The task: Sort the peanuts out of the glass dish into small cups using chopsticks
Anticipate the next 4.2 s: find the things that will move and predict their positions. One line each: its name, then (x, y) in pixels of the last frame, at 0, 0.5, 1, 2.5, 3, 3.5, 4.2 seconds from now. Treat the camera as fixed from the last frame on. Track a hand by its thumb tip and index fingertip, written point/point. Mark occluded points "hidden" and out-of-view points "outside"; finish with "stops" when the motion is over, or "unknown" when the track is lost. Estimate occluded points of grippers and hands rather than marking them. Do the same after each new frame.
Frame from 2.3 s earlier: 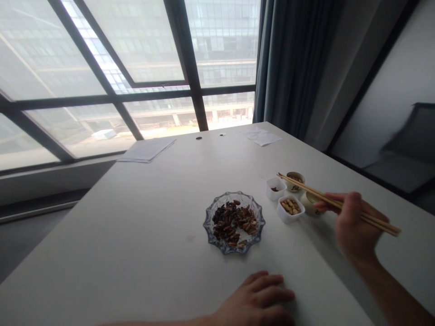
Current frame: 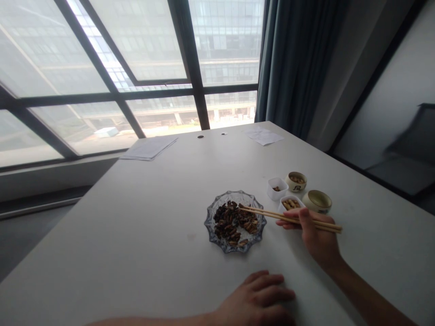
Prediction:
pair of wooden chopsticks: (291, 218) (288, 222) (291, 220) (341, 202) (309, 214) (286, 226) (341, 202)
right hand: (296, 208)/(285, 214) (290, 210)/(280, 219) (302, 206)/(286, 216) (356, 189)/(330, 197) (316, 205)/(300, 208) (283, 220)/(273, 224) (347, 190)/(327, 194)

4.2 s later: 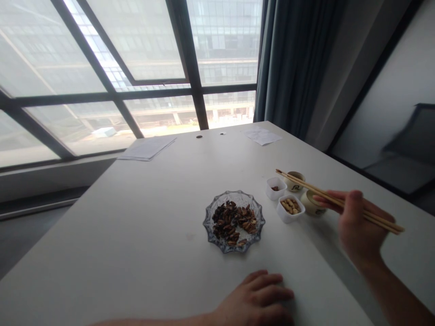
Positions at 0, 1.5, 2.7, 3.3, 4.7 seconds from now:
pair of wooden chopsticks: (339, 201) (275, 223) (394, 228) (340, 226) (339, 203)
right hand: (344, 189)/(326, 194) (276, 219)/(266, 219) (415, 223)/(396, 228) (344, 214)/(324, 215) (340, 190)/(325, 193)

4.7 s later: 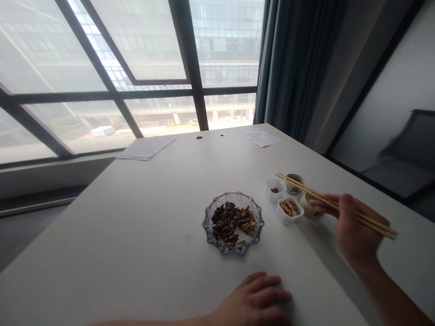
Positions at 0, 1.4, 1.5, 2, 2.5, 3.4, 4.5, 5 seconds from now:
pair of wooden chopsticks: (337, 206) (306, 219) (319, 213) (330, 208) (287, 229) (290, 233) (308, 221) (281, 230)
right hand: (338, 192)/(323, 195) (309, 207)/(295, 212) (322, 200)/(307, 204) (333, 197)/(316, 200) (286, 221)/(276, 227) (287, 224)/(276, 233) (308, 211)/(296, 214) (276, 226)/(268, 230)

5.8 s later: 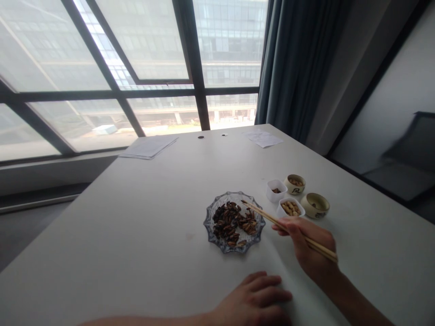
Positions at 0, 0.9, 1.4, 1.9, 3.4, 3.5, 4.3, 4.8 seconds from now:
pair of wooden chopsticks: (290, 230) (310, 221) (285, 233) (280, 234) (405, 235) (405, 234) (404, 239) (300, 225)
right hand: (289, 223)/(278, 226) (311, 212)/(297, 214) (281, 226)/(274, 233) (278, 229)/(269, 234) (420, 221)/(394, 226) (420, 220)/(392, 225) (408, 226)/(390, 228) (295, 210)/(286, 221)

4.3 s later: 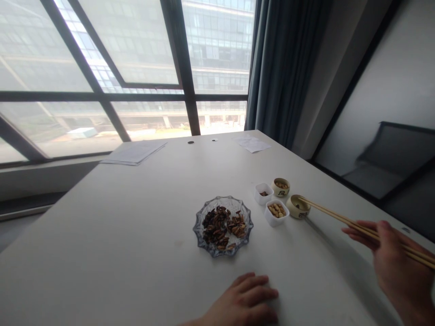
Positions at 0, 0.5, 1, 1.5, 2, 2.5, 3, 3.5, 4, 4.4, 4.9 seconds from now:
pair of wooden chopsticks: (370, 233) (284, 225) (276, 225) (323, 204) (312, 207) (276, 229) (272, 230) (302, 216) (351, 203) (338, 206) (278, 235)
right hand: (372, 221)/(360, 223) (279, 211)/(272, 222) (274, 209)/(267, 225) (323, 189)/(308, 196) (311, 195)/(298, 198) (277, 218)/(265, 228) (272, 219)/(264, 230) (302, 201)/(290, 208) (355, 181)/(344, 198) (338, 189)/(322, 197) (275, 224)/(267, 241)

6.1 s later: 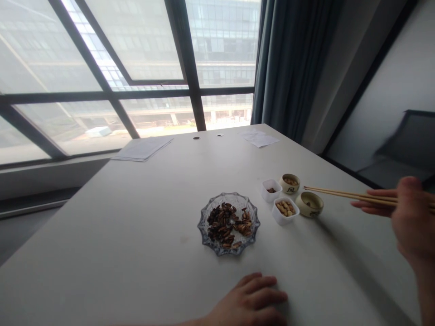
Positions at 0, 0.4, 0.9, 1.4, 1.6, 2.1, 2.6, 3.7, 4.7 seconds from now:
pair of wooden chopsticks: (371, 199) (368, 199) (289, 232) (280, 233) (278, 232) (304, 214) (372, 198) (282, 237) (300, 227)
right hand: (397, 179)/(373, 197) (390, 180)/(364, 196) (285, 222)/(277, 234) (277, 222)/(269, 233) (277, 219)/(270, 229) (313, 197)/(299, 209) (390, 175)/(377, 194) (278, 228)/(271, 240) (299, 211)/(288, 219)

